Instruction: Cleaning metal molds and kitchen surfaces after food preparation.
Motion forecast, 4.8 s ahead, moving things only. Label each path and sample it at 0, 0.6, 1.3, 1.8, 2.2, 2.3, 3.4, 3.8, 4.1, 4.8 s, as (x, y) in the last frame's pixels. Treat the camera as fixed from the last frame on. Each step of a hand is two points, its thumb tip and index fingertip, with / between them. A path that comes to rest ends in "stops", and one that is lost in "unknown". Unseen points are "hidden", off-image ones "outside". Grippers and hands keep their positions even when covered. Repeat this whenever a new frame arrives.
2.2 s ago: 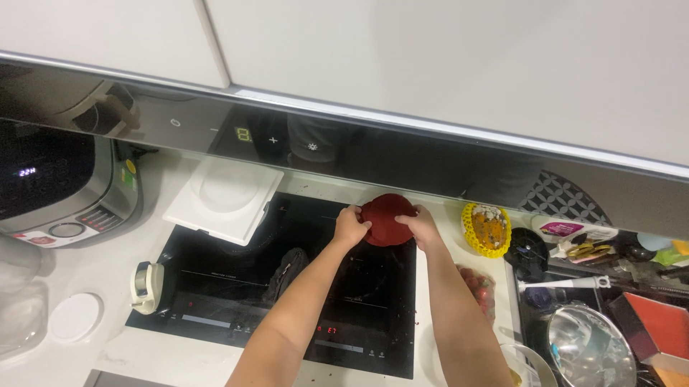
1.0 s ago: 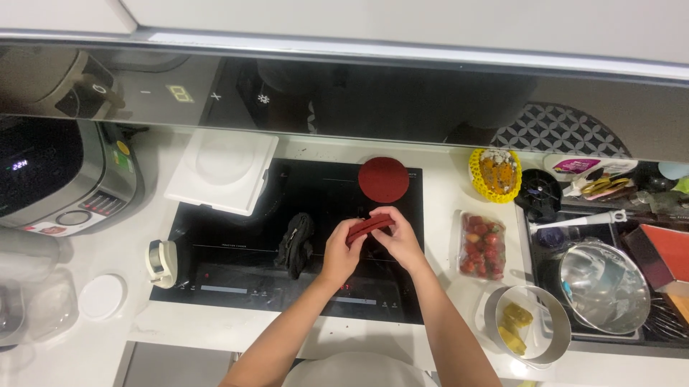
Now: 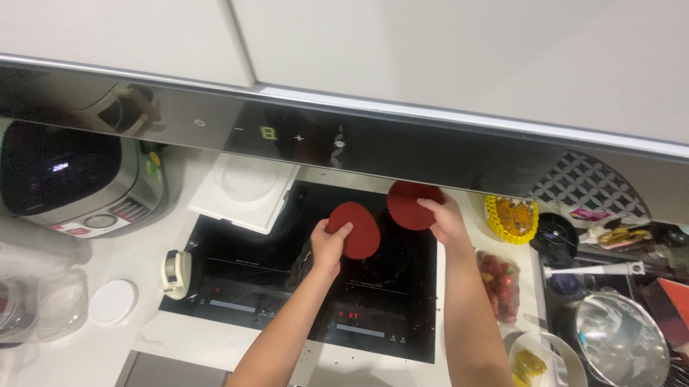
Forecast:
stack of red cake layers: (354, 230) (372, 232) stops
round red cake layer: (415, 204) (421, 255) (304, 276) (287, 280) (288, 285) (291, 289) (314, 272) (310, 283) (303, 280) (237, 176)
left hand: (348, 223)/(341, 220) (357, 217)/(347, 220) (297, 269)/(305, 261) (280, 281)/(288, 263) (273, 280)/(279, 271) (273, 282)/(279, 276) (297, 310)/(301, 288) (287, 282)/(299, 277) (281, 287)/(288, 273) (203, 174)/(209, 165)
right hand: (419, 201)/(419, 188) (434, 252)/(431, 236) (329, 280)/(328, 266) (309, 282)/(309, 271) (311, 285)/(310, 273) (313, 289)/(313, 276) (351, 273)/(326, 264) (315, 298)/(317, 274) (306, 301)/(310, 272) (249, 173)/(254, 169)

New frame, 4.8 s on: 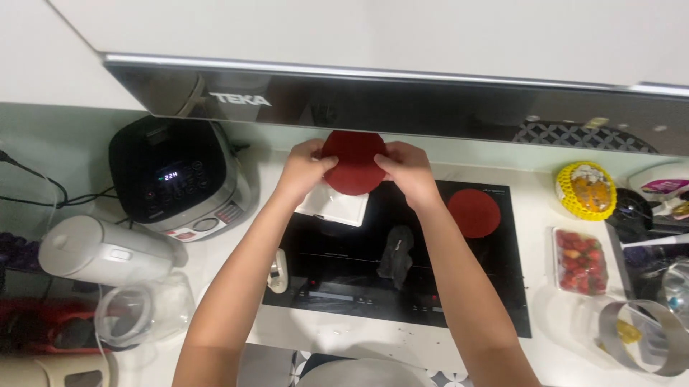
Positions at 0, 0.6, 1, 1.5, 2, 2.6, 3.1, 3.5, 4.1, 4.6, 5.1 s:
round red cake layer: (354, 161) (429, 259) (453, 271) (450, 259) stops
white square cake tray: (335, 201) (335, 201) (335, 201) (335, 201) (335, 201) (302, 191) (307, 191) (286, 228) (343, 231) (332, 243) (332, 243)
dark grey cloth: (397, 255) (397, 255) (397, 255) (393, 268) (410, 219) (400, 223) (400, 223) (400, 223) (400, 223) (400, 223) (421, 242)
cream tape dispenser: (278, 271) (278, 271) (278, 271) (278, 271) (257, 278) (224, 259) (237, 250) stops
left hand: (336, 160)/(336, 152) (409, 253)/(407, 242) (434, 269)/(443, 247) (363, 255)/(367, 253) (310, 265)/(287, 250) (248, 261)/(225, 251) (289, 207)/(278, 204) (269, 247)/(261, 243) (211, 361)/(213, 361) (363, 291)/(358, 298) (424, 255)/(405, 236)
right hand: (380, 157)/(379, 152) (445, 254)/(449, 247) (472, 263)/(480, 237) (389, 267)/(388, 251) (393, 236)/(398, 228) (352, 197)/(352, 198) (351, 203)/(348, 200) (344, 226)/(344, 224) (365, 231)/(366, 231) (408, 277)/(402, 258) (498, 372)/(501, 323)

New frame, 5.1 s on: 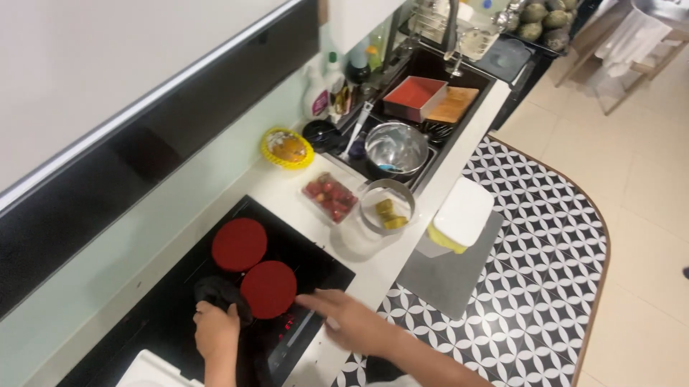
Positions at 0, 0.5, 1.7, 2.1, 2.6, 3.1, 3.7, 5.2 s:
dark grey cloth: (221, 297) (184, 290) (142, 318) stops
metal cake ring mold: (386, 206) (386, 206) (378, 186) (181, 352) outside outside stops
clear plastic cake collar: outside outside outside outside outside (151, 330) outside outside
left hand: (234, 302)/(205, 308) (177, 300)/(169, 300) (229, 321)/(212, 309) outside outside outside outside outside
right hand: (331, 329)/(298, 300) (245, 285)/(234, 264) (391, 215)/(386, 213) (246, 345)/(219, 358) outside (100, 299)/(94, 295) outside outside

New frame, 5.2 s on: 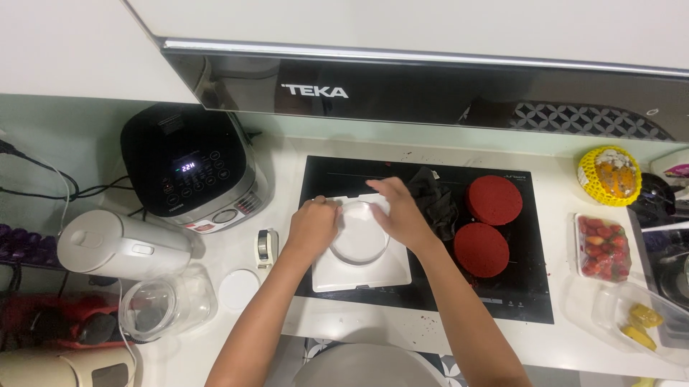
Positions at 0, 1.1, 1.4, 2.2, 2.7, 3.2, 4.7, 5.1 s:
round red cake layer: hidden (494, 196) (496, 199) (506, 233) (473, 226) (352, 212) (365, 235) (363, 236)
left hand: (340, 211)/(337, 209) (371, 207)/(358, 201) (427, 213)/(420, 215) (484, 229)/(484, 226) (454, 223)/(451, 219) (338, 215)/(335, 214) (352, 234)/(356, 224) (349, 236)/(353, 227)
right hand: (372, 208)/(368, 184) (513, 200)/(524, 200) (513, 196)/(522, 192) (531, 237)/(527, 223) (501, 224)/(493, 211) (374, 208)/(370, 201) (374, 239)/(375, 226) (373, 244)/(375, 229)

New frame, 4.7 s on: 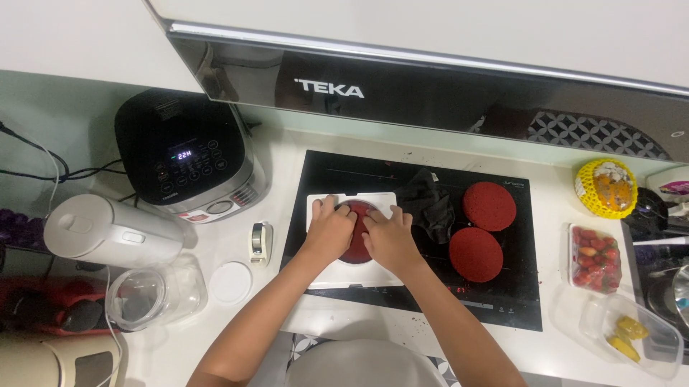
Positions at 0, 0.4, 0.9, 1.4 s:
left hand: (345, 228)/(349, 218) (342, 230)/(346, 221) (335, 247)/(328, 245) (328, 263)/(334, 259)
right hand: (366, 234)/(368, 221) (365, 239)/(368, 224) (366, 262)/(380, 242) (372, 274)/(374, 252)

